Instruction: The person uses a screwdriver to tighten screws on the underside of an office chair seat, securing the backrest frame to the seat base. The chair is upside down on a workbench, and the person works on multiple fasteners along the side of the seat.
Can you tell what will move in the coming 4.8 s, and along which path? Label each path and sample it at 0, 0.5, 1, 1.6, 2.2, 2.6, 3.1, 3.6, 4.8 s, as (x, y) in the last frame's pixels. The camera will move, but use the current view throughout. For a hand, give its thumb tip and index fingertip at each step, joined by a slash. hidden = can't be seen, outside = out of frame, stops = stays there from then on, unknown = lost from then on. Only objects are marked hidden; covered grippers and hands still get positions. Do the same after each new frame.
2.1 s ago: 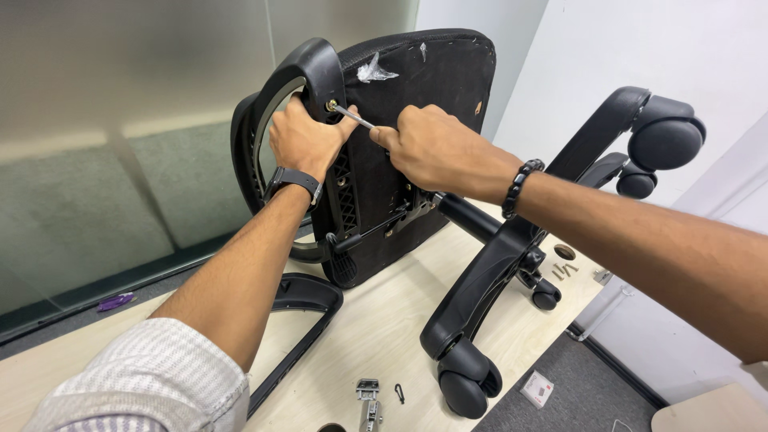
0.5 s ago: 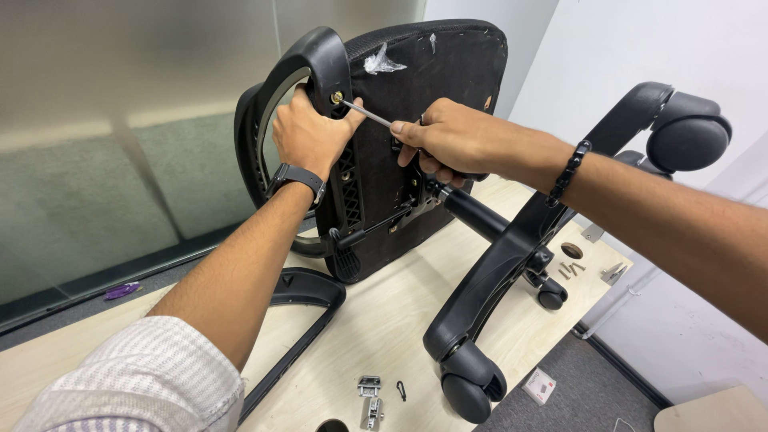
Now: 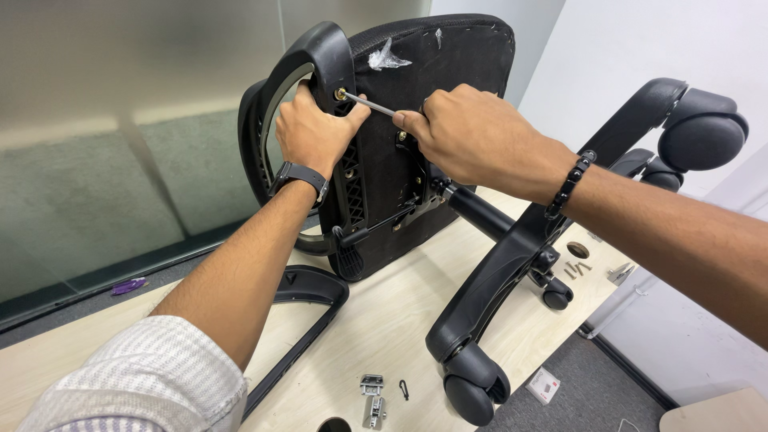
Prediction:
black-handled screwdriver: (410, 122) (409, 120) (410, 118) (422, 120) (464, 264) (536, 402) (530, 418) (581, 358) (577, 292)
left hand: (364, 102)/(321, 98) (366, 102)/(324, 99) (366, 99)/(322, 97) (370, 98)/(323, 89) (327, 294)/(322, 287) (317, 405)/(320, 400) outside/(336, 425) (446, 405)/(447, 422) (565, 358)/(558, 361)
right hand: (396, 114)/(450, 160) (398, 109)/(453, 156) (397, 109)/(431, 157) (402, 99)/(430, 154) (465, 270)/(470, 304) (546, 408)/outside (539, 419)/outside (586, 356)/(582, 391) (583, 307)/(584, 292)

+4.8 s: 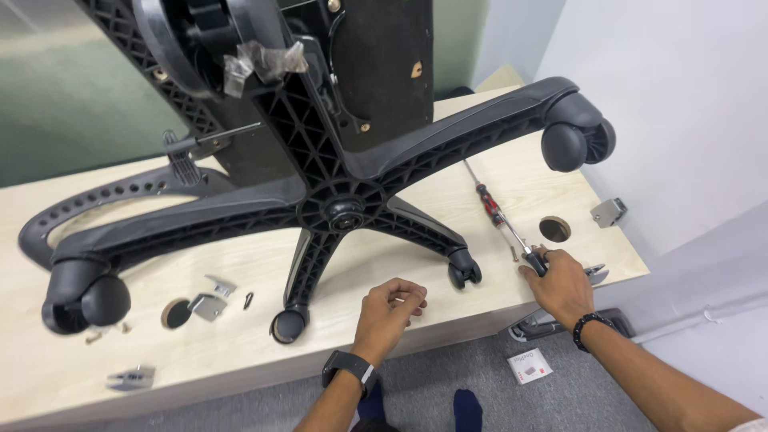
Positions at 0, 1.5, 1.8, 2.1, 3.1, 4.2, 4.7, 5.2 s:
black-handled screwdriver: (528, 253) (507, 243) (503, 245) (500, 249) (357, 306) (167, 186) (132, 40) (170, 49)
brass screw: hidden hidden hidden hidden hidden (165, 162) (133, 60) (170, 63)
left hand: (421, 292)/(423, 295) (426, 277)/(425, 277) (421, 275)/(422, 276) (423, 272)/(422, 276) (333, 288)/(344, 283) (94, 138)/(121, 127) (166, 77)/(138, 48) (191, 78)/(159, 22)
right hand: (521, 270)/(542, 258) (505, 255)/(514, 248) (505, 258)/(512, 252) (499, 262)/(504, 259) (350, 325)/(346, 312) (137, 192)/(136, 176) (109, 65)/(117, 64) (155, 67)/(165, 69)

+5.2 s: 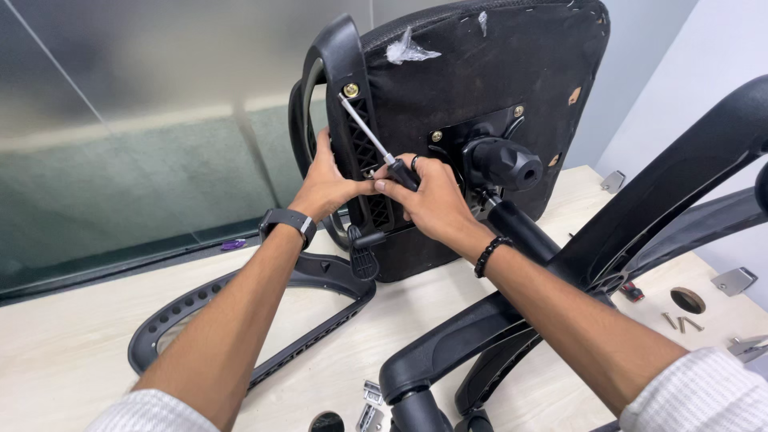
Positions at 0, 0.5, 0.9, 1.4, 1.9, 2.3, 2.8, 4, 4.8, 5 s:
black-handled screwdriver: (395, 166) (392, 171) (388, 171) (390, 168) (399, 170) (424, 226) (439, 230) (416, 234) (422, 230) (423, 231)
brass screw: (372, 174) (374, 177) (378, 175) (378, 176) (380, 174) (379, 171) (379, 171) (380, 178) (389, 176) (390, 177)
left hand: (383, 187)/(340, 128) (390, 195)/(355, 139) (388, 196)/(352, 132) (378, 190)/(353, 134) (385, 191)/(357, 133) (391, 181)/(358, 135) (377, 177)/(350, 180) (393, 195)/(352, 136) (412, 183)/(373, 139) (411, 182)/(372, 138)
right hand: (378, 184)/(380, 183) (376, 185)/(380, 180) (378, 182)/(384, 180) (377, 178)/(389, 180) (383, 179)/(400, 187) (419, 230)/(415, 253) (439, 230)/(420, 244) (421, 224)/(400, 261) (415, 233)/(414, 249) (417, 236)/(417, 256)

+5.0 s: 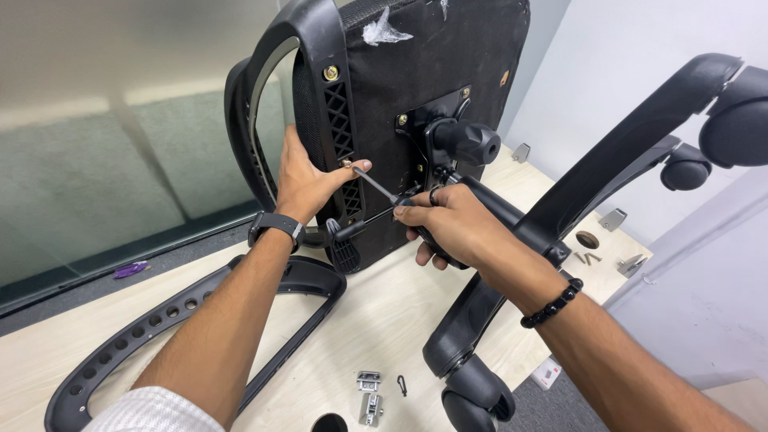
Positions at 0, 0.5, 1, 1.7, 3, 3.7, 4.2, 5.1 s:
right hand: (401, 212)/(403, 231) (399, 206)/(405, 231) (396, 209)/(407, 237) (397, 204)/(410, 205) (401, 205)/(403, 232) (408, 211)/(423, 228) (400, 216)/(424, 209) (397, 191)/(387, 218)

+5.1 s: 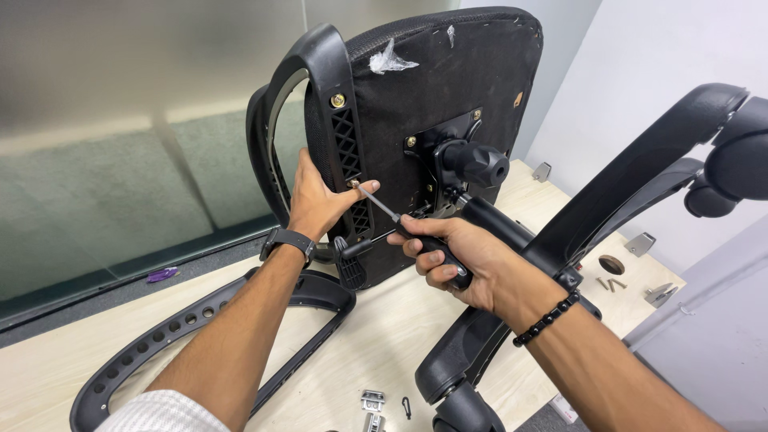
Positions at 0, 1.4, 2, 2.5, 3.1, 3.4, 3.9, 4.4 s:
right hand: (399, 212)/(389, 239) (408, 212)/(383, 238) (394, 242)/(415, 268) (395, 238)/(398, 251) (399, 230)/(405, 241) (401, 240)/(416, 257) (399, 239)/(404, 247) (411, 220)/(389, 240)

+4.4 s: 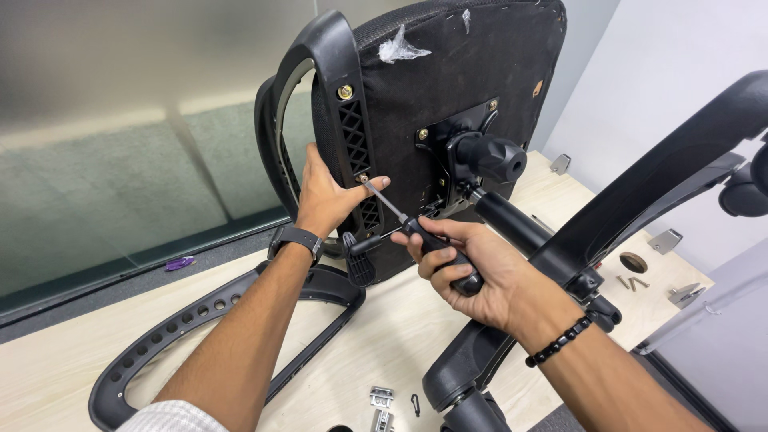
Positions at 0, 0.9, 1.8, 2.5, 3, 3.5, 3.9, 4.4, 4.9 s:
right hand: (426, 215)/(402, 235) (415, 226)/(417, 232) (413, 243)/(425, 252) (409, 235)/(415, 241) (407, 230)/(415, 244) (415, 221)/(409, 236) (408, 230)/(412, 248) (411, 229)/(419, 255) (410, 231)/(421, 259)

